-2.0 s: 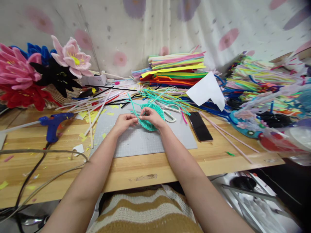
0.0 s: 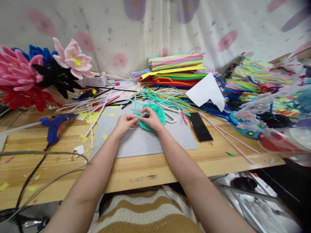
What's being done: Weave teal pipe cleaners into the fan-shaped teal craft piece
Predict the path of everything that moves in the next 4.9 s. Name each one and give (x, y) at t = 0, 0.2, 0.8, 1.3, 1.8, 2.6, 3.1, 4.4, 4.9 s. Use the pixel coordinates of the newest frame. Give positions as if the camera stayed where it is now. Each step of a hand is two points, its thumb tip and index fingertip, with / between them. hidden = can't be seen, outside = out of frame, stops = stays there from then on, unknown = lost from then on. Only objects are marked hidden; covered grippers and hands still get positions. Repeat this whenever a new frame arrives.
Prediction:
fan-shaped teal woven craft piece: (152, 118) (152, 118) (152, 118) (145, 121) (144, 122) (143, 122) (144, 122) (146, 123) (147, 124)
long teal pipe cleaner: hidden hidden hidden hidden hidden (166, 100) (154, 96) (116, 139) (111, 116)
left hand: (140, 119)/(139, 120) (141, 119)/(138, 120) (141, 117)/(136, 120) (140, 115)/(137, 114) (137, 115)/(136, 114) (138, 116)/(136, 114) (138, 117)/(136, 114) (136, 117)/(132, 110) (136, 119)/(133, 109)
right hand: (139, 118)/(142, 114) (139, 118)/(141, 113) (141, 115)/(142, 111) (144, 111)/(146, 110) (145, 112)/(146, 112) (144, 113)/(144, 113) (142, 116)/(139, 113) (140, 115)/(137, 114) (140, 113)/(141, 113)

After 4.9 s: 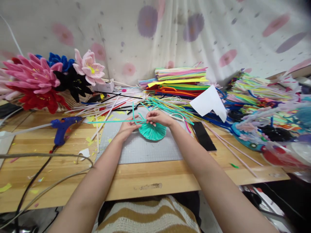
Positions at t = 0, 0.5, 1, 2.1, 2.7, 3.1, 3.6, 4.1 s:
left hand: (143, 125)/(139, 115) (142, 119)/(141, 116) (141, 121)/(140, 116) (140, 118)/(139, 119) (141, 119)/(140, 118) (139, 119)/(137, 117) (139, 120)/(135, 119) (137, 117)/(134, 120)
right hand: (147, 119)/(147, 120) (147, 120)/(148, 121) (147, 121)/(147, 122) (147, 121)/(148, 122) (145, 118)/(142, 114) (142, 120)/(141, 118) (141, 121)/(141, 119) (141, 119)/(144, 115)

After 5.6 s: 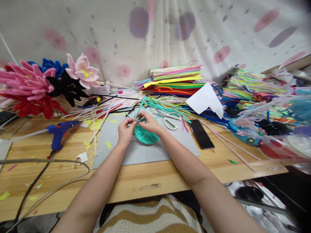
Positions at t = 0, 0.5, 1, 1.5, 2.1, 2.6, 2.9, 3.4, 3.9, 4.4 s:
fan-shaped teal woven craft piece: (147, 131) (144, 129) (143, 131) (144, 132) (144, 133) (143, 133) (144, 135) (146, 138) (148, 139) (148, 140)
long teal pipe cleaner: (133, 120) (136, 119) (138, 120) (146, 115) (145, 119) (143, 110) (148, 119) (140, 123) (130, 129) (125, 129)
left hand: (137, 121)/(135, 121) (133, 120)/(131, 119) (131, 119)/(127, 119) (131, 121)/(126, 120) (132, 120)/(127, 118) (133, 120)/(129, 118) (134, 120)/(131, 119) (137, 123)/(135, 119) (142, 124)/(136, 116) (140, 124)/(136, 118)
right hand: (139, 122)/(135, 118) (136, 119)/(133, 118) (139, 118)/(139, 119) (154, 111)/(153, 111) (146, 114)/(144, 114) (145, 112)/(143, 108) (138, 123)/(136, 121) (136, 124)/(137, 120) (138, 123)/(141, 119) (140, 125)/(141, 122)

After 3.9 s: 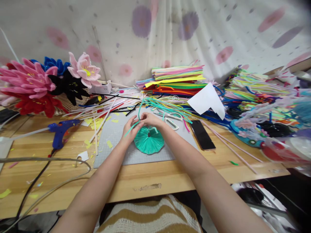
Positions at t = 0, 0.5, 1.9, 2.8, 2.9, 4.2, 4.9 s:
fan-shaped teal woven craft piece: (149, 138) (149, 139) (148, 139) (144, 137) stops
long teal pipe cleaner: (131, 129) (126, 128) (125, 115) (140, 121) stops
left hand: (142, 124)/(137, 115) (141, 124)/(137, 118) (137, 122)/(126, 116) (136, 120)/(135, 119) stops
right hand: (139, 123)/(142, 119) (140, 125)/(142, 121) (141, 123)/(141, 116) (141, 120)/(140, 117) stops

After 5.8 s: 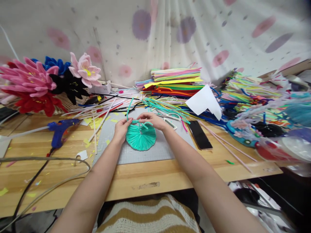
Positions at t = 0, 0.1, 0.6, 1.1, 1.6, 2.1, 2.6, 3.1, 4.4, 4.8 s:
long teal pipe cleaner: (138, 120) (137, 120) (135, 122) (132, 121) stops

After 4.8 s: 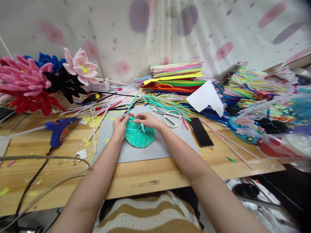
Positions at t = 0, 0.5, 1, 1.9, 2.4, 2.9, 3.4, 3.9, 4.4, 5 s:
left hand: (131, 115)/(131, 115) (131, 116)/(129, 114) (129, 116)/(128, 117) (134, 116)/(132, 116) (135, 116)/(131, 117) (135, 116)/(136, 118) (132, 115)/(130, 115) (134, 115)/(134, 116) (134, 116)/(132, 115) (133, 114)/(137, 118)

